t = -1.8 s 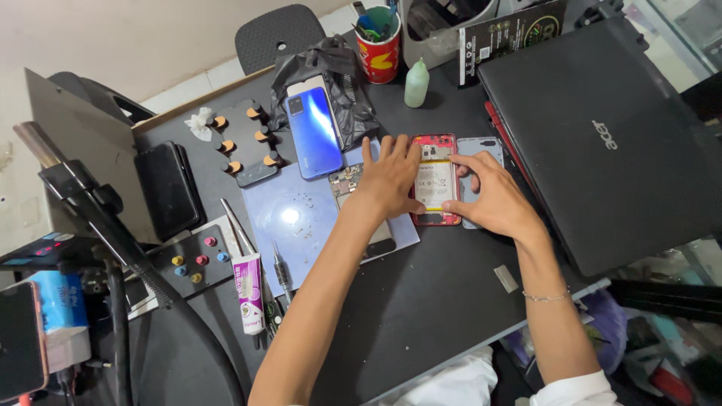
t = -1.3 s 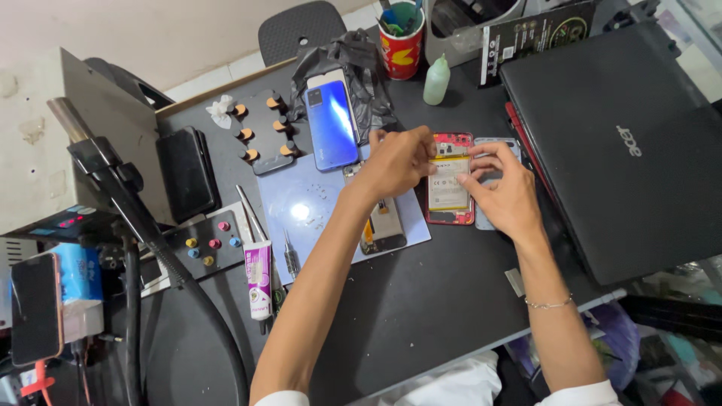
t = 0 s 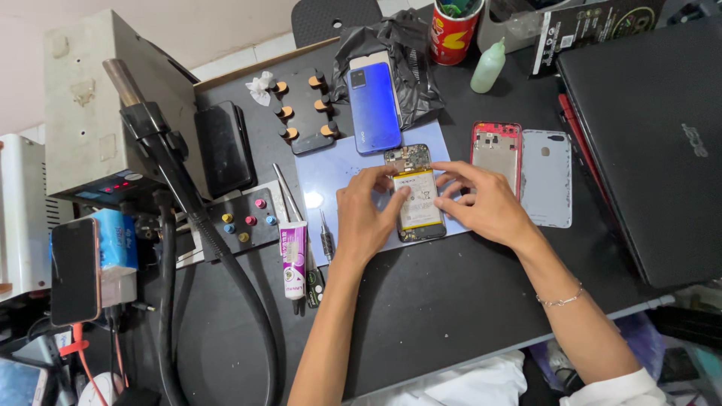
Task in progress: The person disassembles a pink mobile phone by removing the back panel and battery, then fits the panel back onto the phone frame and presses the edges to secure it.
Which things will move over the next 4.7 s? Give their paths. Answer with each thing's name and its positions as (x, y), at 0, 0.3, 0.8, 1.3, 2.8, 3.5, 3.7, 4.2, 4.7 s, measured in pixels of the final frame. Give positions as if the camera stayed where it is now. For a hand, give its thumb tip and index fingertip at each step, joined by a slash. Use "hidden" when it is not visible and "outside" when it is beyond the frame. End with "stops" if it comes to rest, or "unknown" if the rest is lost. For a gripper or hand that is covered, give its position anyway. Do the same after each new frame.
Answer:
white phone battery with yellow edges: (417, 200) (419, 200) (420, 202) (418, 203) (418, 204) (419, 207) (422, 207) (430, 211) (458, 207)
left hand: (406, 194)/(395, 172) (416, 215)/(400, 185) (410, 216)/(392, 187) (410, 214)/(392, 187) (403, 213)/(392, 186) (408, 236)/(395, 185) (408, 237)/(396, 184) (408, 215)/(396, 183) (440, 196)/(436, 192)
right hand: (438, 201)/(432, 165) (440, 203)/(433, 179) (439, 205)/(435, 178) (437, 202)/(432, 171) (438, 210)/(441, 183) (442, 229)/(441, 186) (442, 231)/(442, 187) (447, 229)/(443, 188) (526, 183)/(531, 166)

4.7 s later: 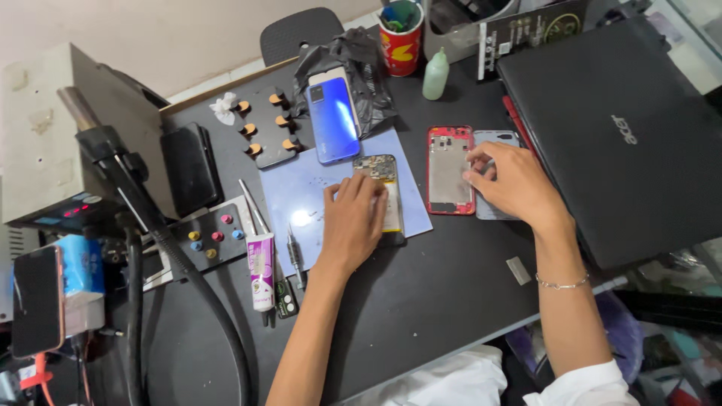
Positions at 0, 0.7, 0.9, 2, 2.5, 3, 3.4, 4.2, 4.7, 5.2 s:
pink phone frame with metal plate: (450, 170) (450, 170) (450, 170) (445, 143) (443, 156) (437, 152) (432, 156) (420, 145) (415, 141) (429, 155)
left hand: (385, 194)/(381, 191) (418, 189)/(419, 169) (420, 192)/(423, 167) (435, 169)/(423, 131) (418, 156)/(412, 154) (416, 157)/(412, 156) (408, 149)/(406, 163) (395, 141)/(394, 154) (389, 138)/(389, 150) (406, 144)/(398, 167)
right hand: (466, 176)/(470, 159) (500, 180)/(473, 146) (490, 178)/(473, 140) (458, 142)/(443, 153) (464, 145)/(452, 147) (462, 145)/(454, 147) (454, 149)/(447, 148) (445, 156)/(436, 143) (443, 146)/(433, 155) (448, 152)/(442, 142)

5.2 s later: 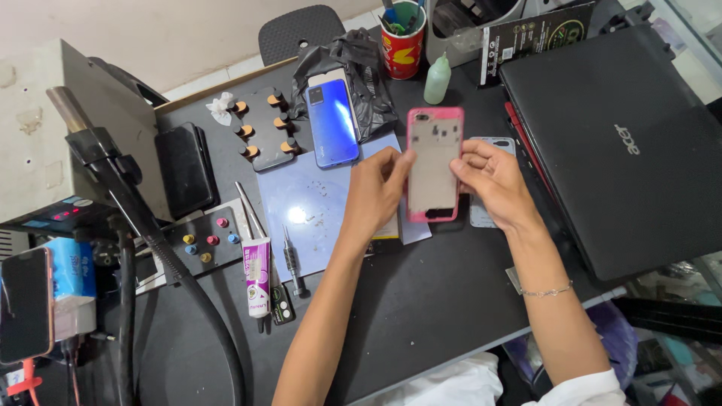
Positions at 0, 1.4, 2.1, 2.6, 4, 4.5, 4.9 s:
pink phone frame with metal plate: (434, 165) (443, 160) (449, 159) (440, 161) (433, 168) stops
left hand: (411, 154)/(403, 177) (412, 151)/(412, 170) (423, 163)/(422, 173) (411, 154)/(415, 153) (406, 148)/(408, 155) stops
right hand: (454, 163)/(448, 152) (462, 157)/(459, 147) (468, 155)/(464, 143) (459, 160)/(458, 149) (454, 171)/(444, 153) (455, 182)/(441, 152) (457, 179)/(444, 154)

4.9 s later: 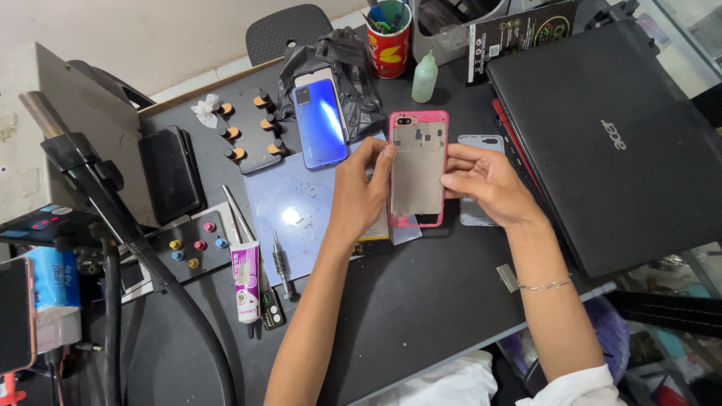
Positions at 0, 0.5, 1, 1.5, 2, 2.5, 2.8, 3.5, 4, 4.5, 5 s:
pink phone frame with metal plate: (417, 169) (449, 140) (452, 135) (440, 161) (430, 202) (442, 197) (442, 198) (453, 220) stops
left hand: (391, 148)/(392, 158) (403, 169)/(402, 172) (401, 171)/(399, 168) (374, 152)/(381, 147) (390, 158)/(395, 155) (394, 166)/(397, 157) (392, 167)/(400, 155) (416, 174)/(413, 172) (413, 178)/(413, 171) (418, 172)/(411, 174) (406, 163)/(407, 161)
right hand: (445, 179)/(432, 153) (470, 142)/(469, 137) (474, 140)/(472, 133) (535, 122)/(462, 133) (441, 194)/(431, 191) (448, 190)/(439, 187) (447, 190)/(440, 188) (443, 201)/(436, 192) (442, 199)/(437, 191) (440, 201)/(434, 193) (447, 196)/(440, 188)

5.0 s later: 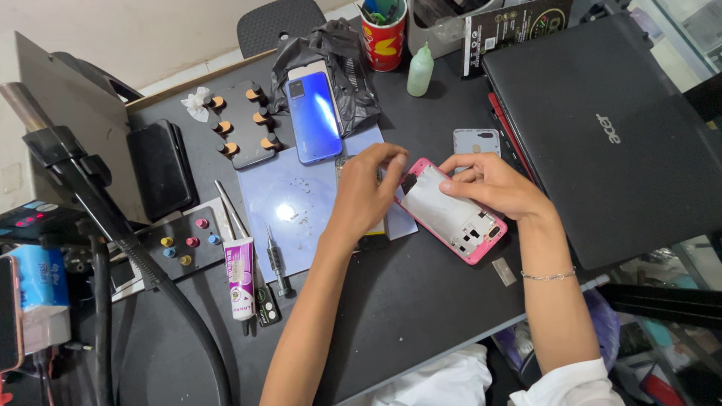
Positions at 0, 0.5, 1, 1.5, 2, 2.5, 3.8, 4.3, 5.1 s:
pink phone frame with metal plate: (450, 211) (448, 212) (444, 193) (444, 208) (449, 210) stops
left hand: (402, 157)/(403, 154) (400, 158)/(403, 147) (399, 162)/(397, 163) (412, 164)/(403, 170) (409, 166)/(405, 172) (411, 172)/(402, 177) (416, 174)/(409, 175) (417, 171)/(403, 176) (416, 176)/(408, 180)
right hand: (442, 190)/(436, 182) (439, 191)/(435, 184) (447, 171)/(444, 164) (436, 177)/(428, 172) (438, 178)/(433, 175) (434, 184)/(427, 179) stops

